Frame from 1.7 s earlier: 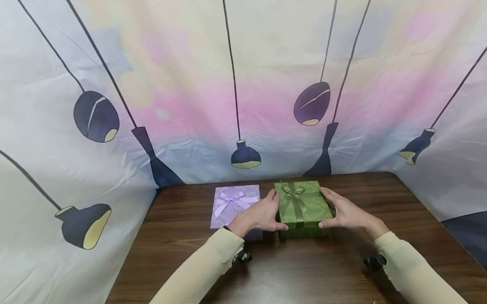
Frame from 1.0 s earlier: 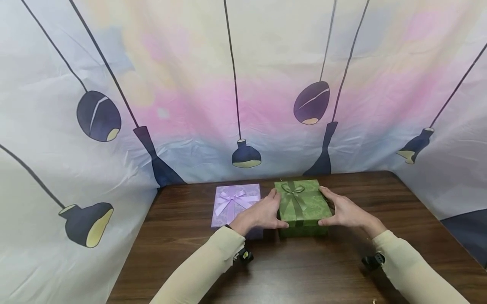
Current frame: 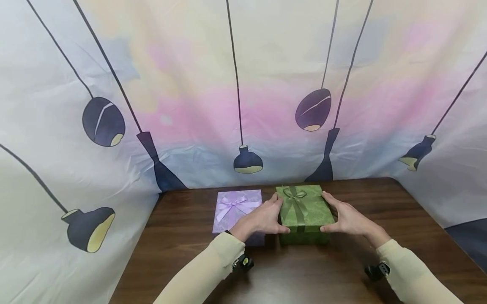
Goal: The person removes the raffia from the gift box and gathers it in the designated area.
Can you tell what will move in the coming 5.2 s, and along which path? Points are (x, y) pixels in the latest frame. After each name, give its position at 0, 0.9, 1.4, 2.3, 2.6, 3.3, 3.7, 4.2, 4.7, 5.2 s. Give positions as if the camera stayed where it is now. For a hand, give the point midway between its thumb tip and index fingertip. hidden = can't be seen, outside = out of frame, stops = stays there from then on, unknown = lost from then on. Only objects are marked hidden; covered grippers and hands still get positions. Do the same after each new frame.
green gift box lid with bow: (304, 206) (305, 203) (307, 199) (316, 197) (322, 196) (329, 197) (333, 198) (337, 200) (344, 202) (350, 204)
left hand: (281, 214) (281, 210) (284, 207) (293, 206) (297, 205) (306, 207) (310, 207) (317, 210) (322, 211) (330, 214)
right hand: (314, 210) (315, 207) (319, 204) (331, 196) (337, 196) (347, 195) (351, 195) (353, 199) (359, 200) (366, 199)

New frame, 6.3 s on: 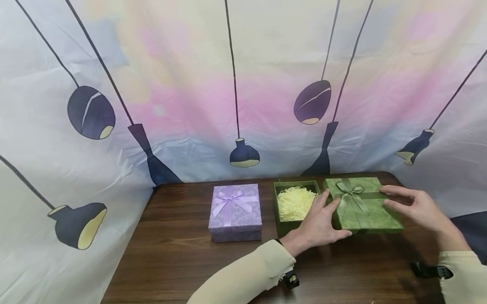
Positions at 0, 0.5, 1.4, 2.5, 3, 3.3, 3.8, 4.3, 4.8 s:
green gift box lid with bow: (361, 203) (364, 207) (369, 209) (372, 216) (370, 219) (370, 222) (368, 225) stops
left hand: (341, 216) (343, 218) (348, 219) (352, 227) (352, 230) (351, 234) (351, 236) stops
right hand: (377, 197) (380, 199) (384, 201) (384, 206) (381, 210) (379, 214) (376, 218) stops

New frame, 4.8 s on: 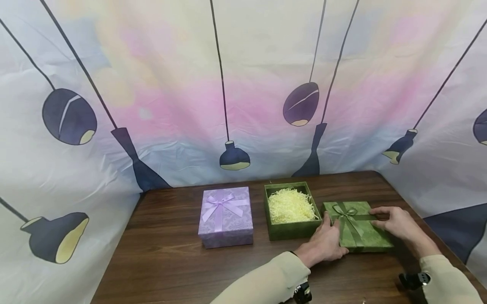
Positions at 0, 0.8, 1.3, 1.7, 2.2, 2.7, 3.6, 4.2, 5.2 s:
left hand: (339, 236) (338, 238) (340, 239) (353, 234) (322, 212) (292, 207) (269, 202) stops
right hand: (365, 219) (364, 221) (364, 222) (348, 207) (331, 199) (315, 198) (305, 197) (293, 199) (276, 204)

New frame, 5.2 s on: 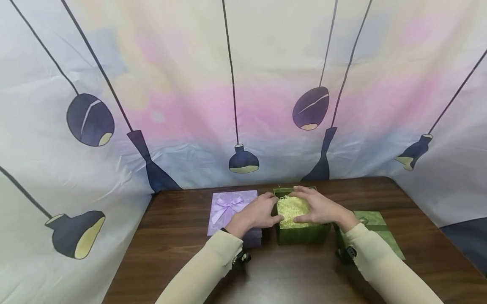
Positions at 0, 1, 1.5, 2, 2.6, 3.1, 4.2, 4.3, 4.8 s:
pale yellow raffia bunch: (294, 210) (289, 214) (289, 215) (287, 217) (286, 218) (288, 220) (288, 220) (288, 221) (291, 219)
right hand: (285, 208) (279, 216) (279, 216) (276, 217) (278, 216) (279, 216) (281, 221) (279, 222) (283, 220)

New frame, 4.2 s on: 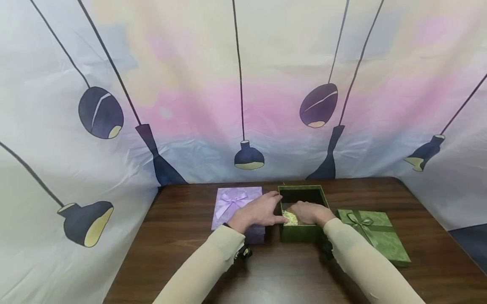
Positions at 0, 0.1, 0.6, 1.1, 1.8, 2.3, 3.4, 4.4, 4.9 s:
pale yellow raffia bunch: (291, 217) (291, 217) (294, 214) (294, 214) (296, 211) (298, 209) (307, 201) (322, 201) (324, 213)
right hand: (285, 218) (283, 219) (287, 217) (285, 218) (285, 213) (287, 205) (296, 195) (311, 191) (311, 207)

